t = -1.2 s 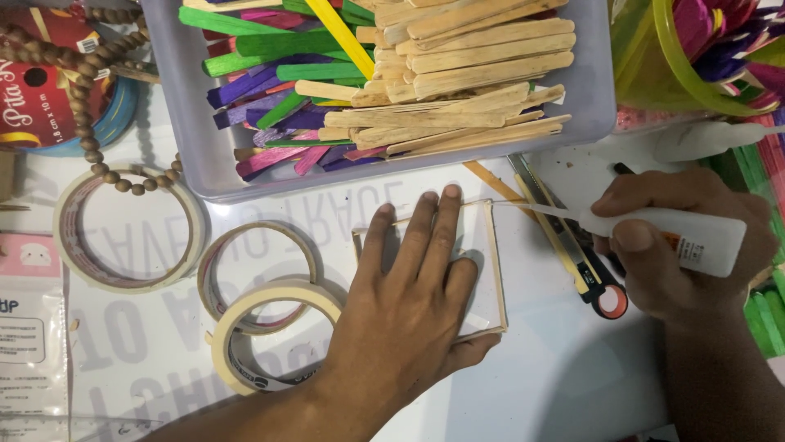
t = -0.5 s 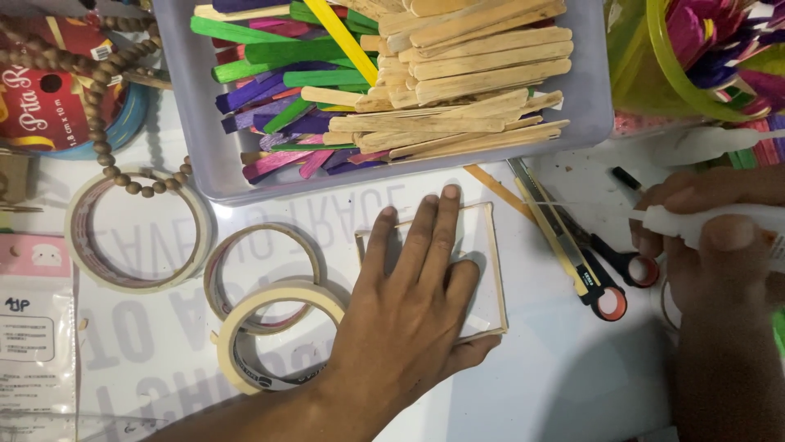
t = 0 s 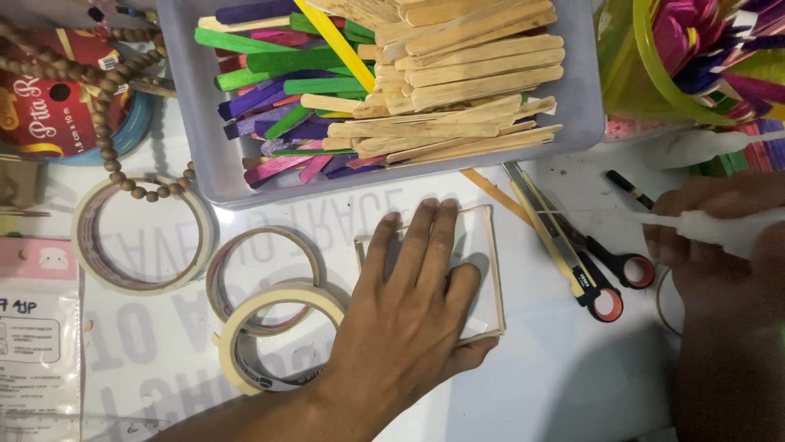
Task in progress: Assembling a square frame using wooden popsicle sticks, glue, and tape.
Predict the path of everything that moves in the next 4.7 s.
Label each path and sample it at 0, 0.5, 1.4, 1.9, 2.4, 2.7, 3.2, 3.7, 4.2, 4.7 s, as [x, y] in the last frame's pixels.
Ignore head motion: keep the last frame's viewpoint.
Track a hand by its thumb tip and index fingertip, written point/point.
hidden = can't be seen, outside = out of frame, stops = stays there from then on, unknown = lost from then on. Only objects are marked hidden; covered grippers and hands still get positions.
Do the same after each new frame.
white glue bottle with long nozzle: [742, 231] [767, 239] outside outside [760, 296] [668, 265] [633, 246] [646, 247] [669, 251] [672, 251]
square popsicle stick frame: [432, 281] [437, 298] [437, 313] [437, 313] [437, 313] [437, 313] [437, 313] [437, 313] [435, 307] [435, 301]
left hand: [492, 340]/[455, 274] [494, 358]/[461, 288] [450, 392]/[423, 300] [441, 383]/[408, 304] [435, 391]/[391, 317] [455, 429]/[409, 386] outside/[368, 345] [452, 439]/[459, 308] [454, 389]/[460, 289] [481, 374]/[480, 283]
right hand: [762, 228]/[704, 212] [770, 251]/[736, 222] outside outside [770, 325]/[763, 269] [639, 275]/[623, 255] [616, 264]/[640, 212] [650, 263]/[657, 218] [673, 273]/[679, 211] [675, 277]/[679, 215]

